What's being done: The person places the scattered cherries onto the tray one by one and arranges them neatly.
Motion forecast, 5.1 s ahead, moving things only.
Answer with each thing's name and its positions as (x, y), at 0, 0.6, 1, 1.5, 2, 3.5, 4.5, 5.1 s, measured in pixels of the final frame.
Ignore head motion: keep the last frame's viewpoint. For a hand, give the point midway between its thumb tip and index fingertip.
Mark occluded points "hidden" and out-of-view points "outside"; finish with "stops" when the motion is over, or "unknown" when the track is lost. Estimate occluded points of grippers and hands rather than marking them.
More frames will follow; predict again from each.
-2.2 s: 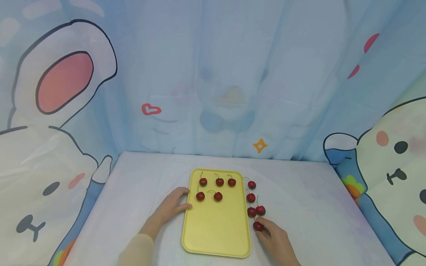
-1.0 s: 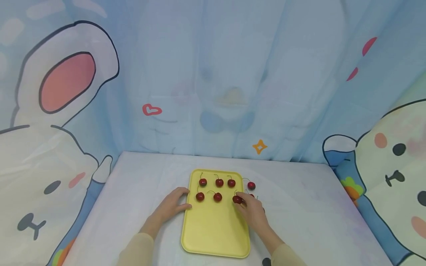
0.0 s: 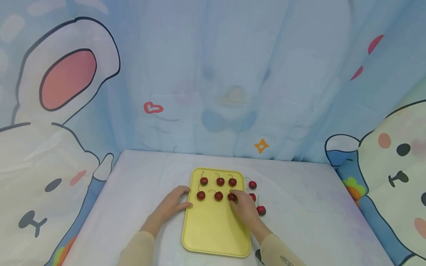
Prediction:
dark red cherry: (262, 211) (262, 211) (262, 211) (262, 211) (262, 211) (230, 209) (201, 216) (200, 214)
right hand: (241, 194) (245, 192) (257, 192) (270, 203) (271, 207) (240, 204) (212, 215) (210, 214)

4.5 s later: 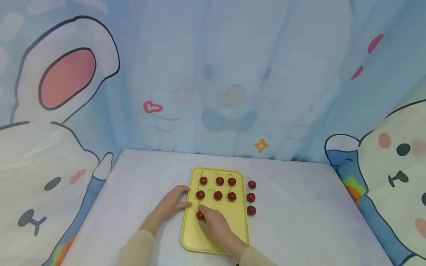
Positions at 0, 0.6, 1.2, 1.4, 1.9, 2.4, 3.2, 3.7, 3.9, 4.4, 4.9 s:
dark red cherry: (251, 211) (251, 211) (251, 211) (251, 211) (251, 211) (251, 211) (251, 211) (252, 211) (253, 210) (245, 208) (231, 208)
right hand: (211, 215) (209, 213) (226, 207) (237, 204) (264, 204) (268, 212) (260, 206) (261, 206) (262, 205) (254, 205) (241, 204)

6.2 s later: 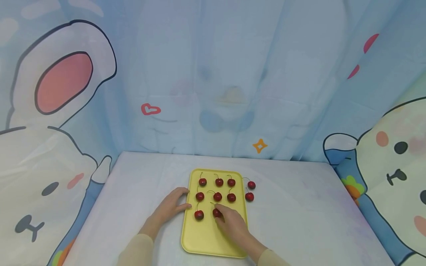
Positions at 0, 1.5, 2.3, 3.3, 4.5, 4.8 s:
dark red cherry: (250, 197) (250, 197) (250, 196) (249, 204) (233, 214) (232, 214)
right hand: (227, 210) (265, 193) (260, 189) (257, 197) (240, 207) (241, 207)

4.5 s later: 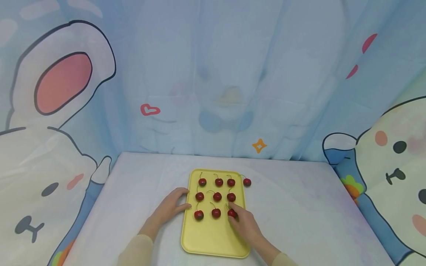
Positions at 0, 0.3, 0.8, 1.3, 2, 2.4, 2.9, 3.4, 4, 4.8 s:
dark red cherry: (247, 183) (247, 183) (247, 183) (247, 183) (247, 181) (247, 181) (248, 181) (242, 183) (215, 208) (196, 234)
right hand: (240, 207) (240, 207) (255, 196) (261, 186) (260, 177) (259, 176) (258, 177) (252, 180) (225, 204) (206, 230)

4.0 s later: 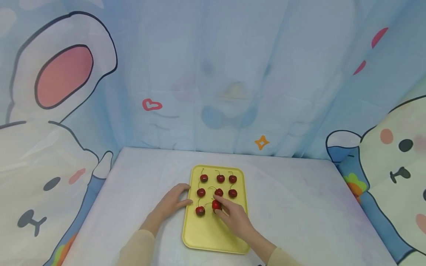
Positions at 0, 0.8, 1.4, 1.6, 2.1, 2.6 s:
dark red cherry: (216, 205) (197, 230) stops
right hand: (226, 201) (207, 226) (207, 223) (207, 223) (208, 223) (215, 218)

